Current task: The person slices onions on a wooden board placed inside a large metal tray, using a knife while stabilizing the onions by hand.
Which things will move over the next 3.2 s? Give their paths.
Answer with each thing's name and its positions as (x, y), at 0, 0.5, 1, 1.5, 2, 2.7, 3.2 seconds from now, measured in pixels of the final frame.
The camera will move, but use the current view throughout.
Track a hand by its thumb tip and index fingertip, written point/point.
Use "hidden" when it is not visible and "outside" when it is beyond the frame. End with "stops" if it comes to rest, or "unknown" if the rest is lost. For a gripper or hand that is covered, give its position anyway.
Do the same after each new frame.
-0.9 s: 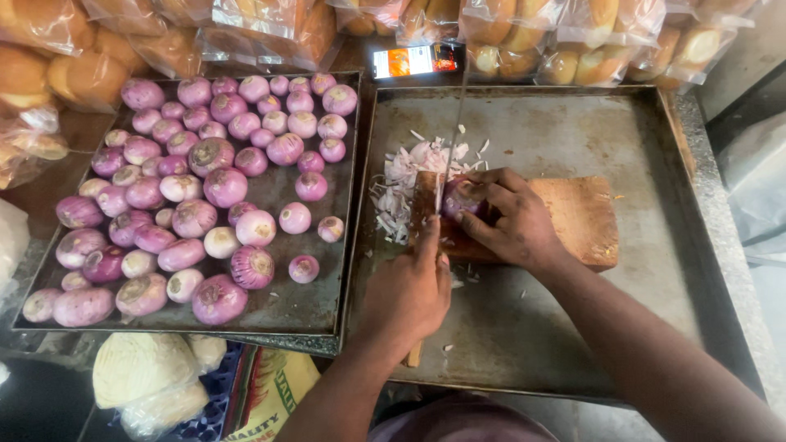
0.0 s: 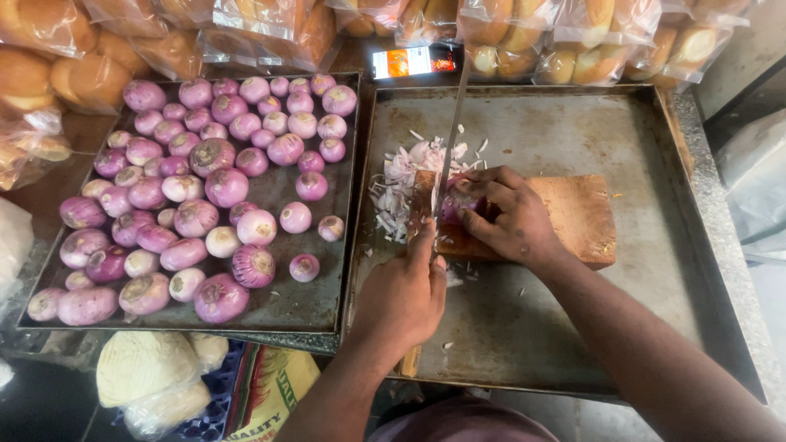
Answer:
long knife with wooden handle: (438, 209) (438, 206) (437, 220) (435, 228) (432, 240) (441, 216) (443, 217)
left hand: (439, 265)/(425, 221) (440, 263)/(426, 225) (444, 257)/(430, 217) (438, 284)/(422, 242) (440, 294)/(424, 241) (446, 274)/(431, 224) (450, 274)/(434, 224)

